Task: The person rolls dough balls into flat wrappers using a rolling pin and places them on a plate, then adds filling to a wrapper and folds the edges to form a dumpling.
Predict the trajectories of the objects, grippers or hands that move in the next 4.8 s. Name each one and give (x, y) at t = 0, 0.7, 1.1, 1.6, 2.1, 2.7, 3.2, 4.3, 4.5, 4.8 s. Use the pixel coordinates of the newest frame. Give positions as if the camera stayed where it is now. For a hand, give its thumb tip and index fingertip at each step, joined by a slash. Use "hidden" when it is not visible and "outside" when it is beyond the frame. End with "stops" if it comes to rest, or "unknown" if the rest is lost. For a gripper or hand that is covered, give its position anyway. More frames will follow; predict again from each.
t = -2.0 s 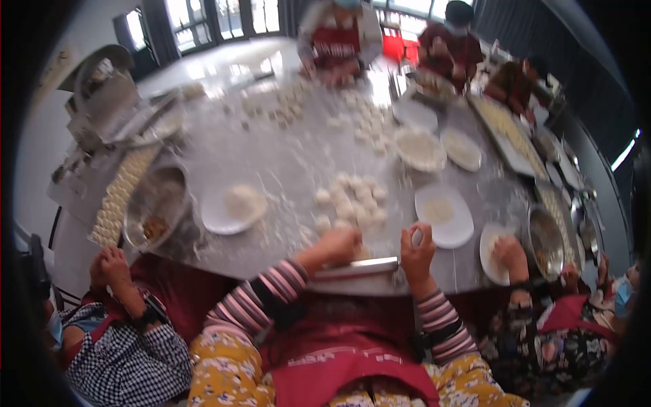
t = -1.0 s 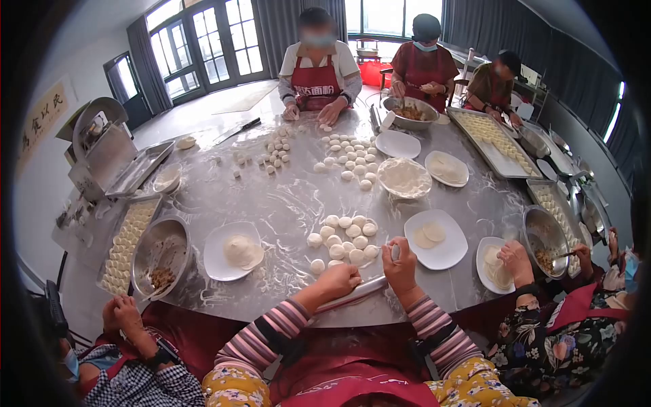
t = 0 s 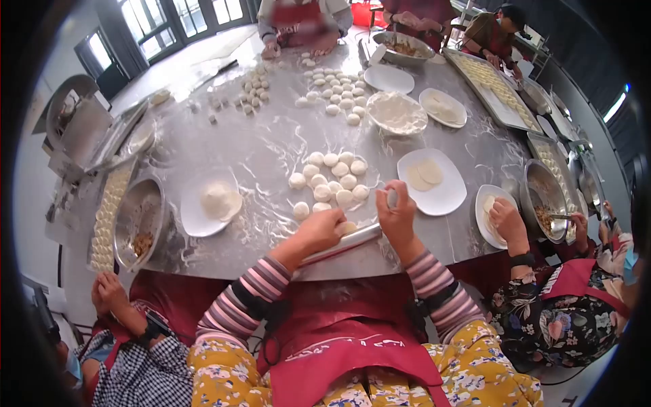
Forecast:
metal rolling pin with handle: (344, 242) (342, 242) (346, 246) (341, 269) (347, 269) (350, 268) (348, 270) (346, 244) (344, 257) (344, 251)
round dough wrapper: (348, 228) (348, 230) (348, 231) (340, 237) (351, 237) (428, 180) stops
left hand: (345, 226)/(340, 224) (347, 224)/(341, 222) (342, 231)/(339, 227) (339, 222)/(334, 220) (363, 227)/(361, 222) (367, 172)/(370, 163) (360, 172)/(361, 169) (343, 230)/(341, 228) (341, 236)/(337, 234) (337, 234)/(333, 231)
right hand: (379, 192)/(388, 187) (376, 188)/(385, 183) (382, 198)/(392, 194) (395, 237)/(407, 235) (392, 242)/(405, 237) (391, 243)/(404, 236) (392, 238)/(404, 233) (379, 194)/(389, 189) (385, 210)/(396, 205) (383, 200)/(394, 195)

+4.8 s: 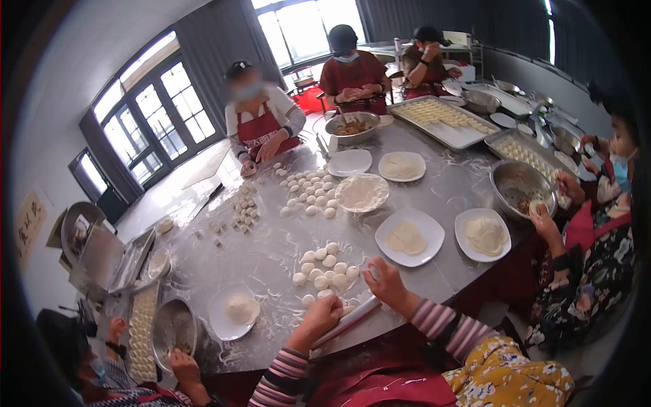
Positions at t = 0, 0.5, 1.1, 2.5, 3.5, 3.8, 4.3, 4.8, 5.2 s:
metal rolling pin with handle: (348, 321) (352, 327) (345, 329) (350, 324) (347, 315) (346, 333) (347, 336) (347, 332) (343, 314)
right hand: (366, 271)/(372, 264) (373, 282)/(380, 275) (375, 282)/(381, 277) (369, 280)/(375, 271) (359, 266)/(363, 259) (378, 287)/(384, 282) (382, 292)/(388, 286) (380, 288)/(385, 282) (357, 264)/(362, 258)

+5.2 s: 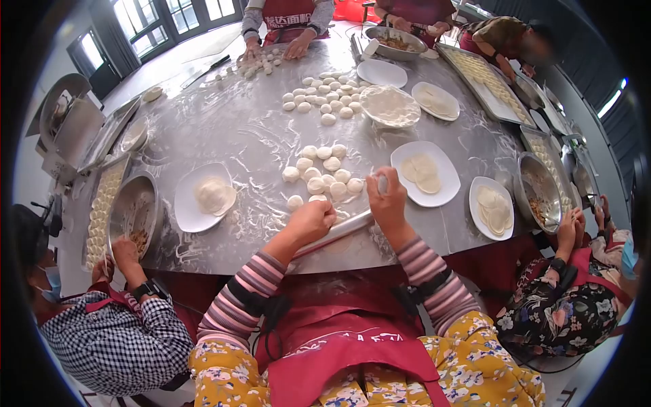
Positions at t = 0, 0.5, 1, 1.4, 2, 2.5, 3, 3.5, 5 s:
metal rolling pin with handle: (336, 232) (347, 259) (361, 257) (348, 258) (333, 260) (333, 261) (333, 260) (333, 247) (335, 233)
round dough wrapper: (338, 236) (338, 239) (431, 165) stops
dough piece: (295, 203) (295, 203) (295, 206) (295, 208) (295, 211) (309, 222) (324, 233) (331, 231) hidden
left hand: (332, 218)/(329, 217) (338, 232)/(333, 225) (415, 148)/(412, 150) (351, 175)/(357, 159) (302, 216)/(293, 205) (299, 217)/(292, 211) (324, 227)/(321, 225) (329, 225)/(327, 223) (334, 222)/(330, 220)
right hand: (370, 178)/(380, 173) (391, 226)/(401, 221) (389, 233)/(402, 226) (389, 231)/(401, 224) (389, 223)/(401, 218) (390, 227)/(402, 222) (389, 225)/(400, 220) (383, 200)/(391, 197) (369, 177)/(377, 172)

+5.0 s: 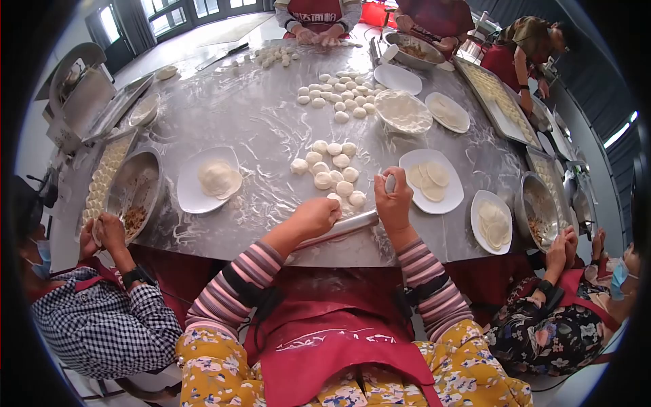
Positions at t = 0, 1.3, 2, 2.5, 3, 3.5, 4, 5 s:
metal rolling pin with handle: (338, 229) (332, 253) (334, 247) (332, 254) (334, 252) (333, 250) (340, 241) (351, 259)
dough piece: hidden (339, 229) (338, 232) (334, 229) (334, 230) (330, 231) (331, 229) (414, 180)
left hand: (337, 219)/(334, 216) (332, 221)/(330, 219) (331, 222)/(330, 219) (328, 216)/(328, 215) (331, 219)/(328, 219) (330, 218)/(328, 216) (330, 225)/(326, 224) (349, 203)/(356, 193)
right hand: (377, 179)/(386, 175) (392, 217)/(401, 214) (391, 208)/(402, 207) (394, 218)/(403, 216) (392, 220)/(402, 218) (389, 216)/(399, 213) (388, 198)/(398, 195) (392, 228)/(404, 224)

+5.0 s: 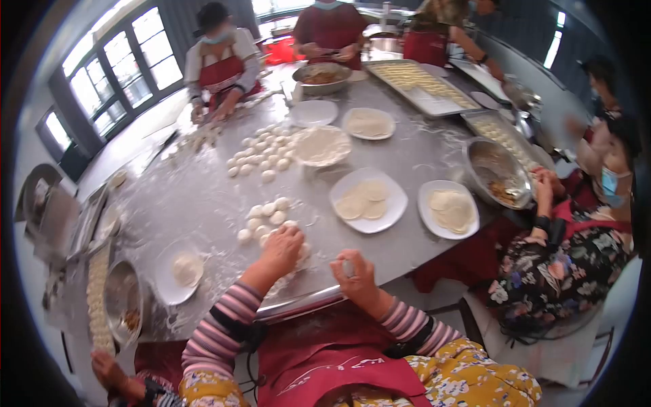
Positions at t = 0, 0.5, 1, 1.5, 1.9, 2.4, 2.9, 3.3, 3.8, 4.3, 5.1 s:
metal rolling pin with handle: (300, 305) (311, 304) (304, 298) (289, 298) (270, 300) stops
dough piece: (303, 250) (313, 266) (288, 283) (289, 279) (281, 273) (278, 275) (278, 273) (279, 271) (279, 269) stops
left hand: (296, 253)/(299, 241) (315, 267)/(312, 259) (283, 279)/(280, 277) (283, 275)/(283, 272) (277, 271)/(277, 266) (276, 270)/(274, 265) (277, 270)/(274, 263) (279, 270)/(275, 261) (279, 272)/(277, 265) (277, 268)/(274, 264) (273, 261)/(275, 257)
right hand: (334, 263)/(342, 255) (335, 260)/(341, 254) (324, 250)/(334, 243) (326, 248)/(333, 243) (291, 276)/(288, 268) (280, 272)/(278, 266) (279, 269)/(279, 267) (280, 265)/(282, 264) (283, 268)/(283, 266) (284, 270)/(281, 264) (269, 250)/(256, 246)

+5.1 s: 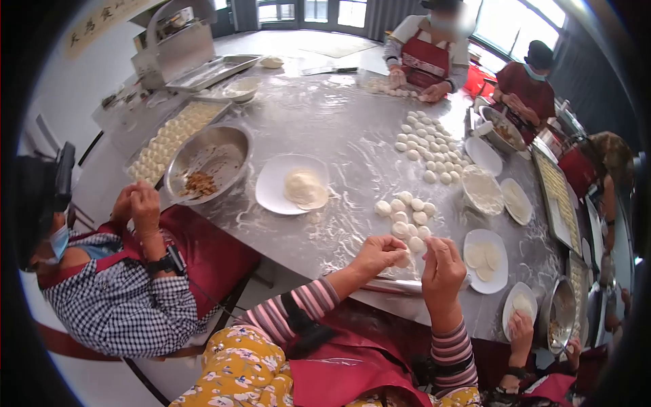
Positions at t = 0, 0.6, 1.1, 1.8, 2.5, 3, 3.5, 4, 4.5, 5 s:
metal rolling pin with handle: (384, 285) (384, 285) (384, 285) (395, 295) (402, 279) (406, 278) (400, 279) (397, 286) (396, 292) (391, 299)
left hand: (405, 252)/(405, 249) (393, 239)/(401, 247) (403, 265)/(405, 258) (394, 269)/(396, 268) (397, 267)/(396, 263) (402, 266)/(400, 262) (399, 266)/(398, 264) (397, 274)/(398, 272) (396, 274)/(393, 272) (394, 272)/(391, 270)
right hand: (434, 249)/(430, 238) (481, 228)/(481, 219) (463, 264)/(470, 257) (458, 265)/(457, 271) (446, 250)/(455, 253) (451, 246)/(459, 248) (450, 251)/(458, 252) (454, 257)/(458, 260) (456, 266)/(459, 268) (454, 278)/(458, 281)

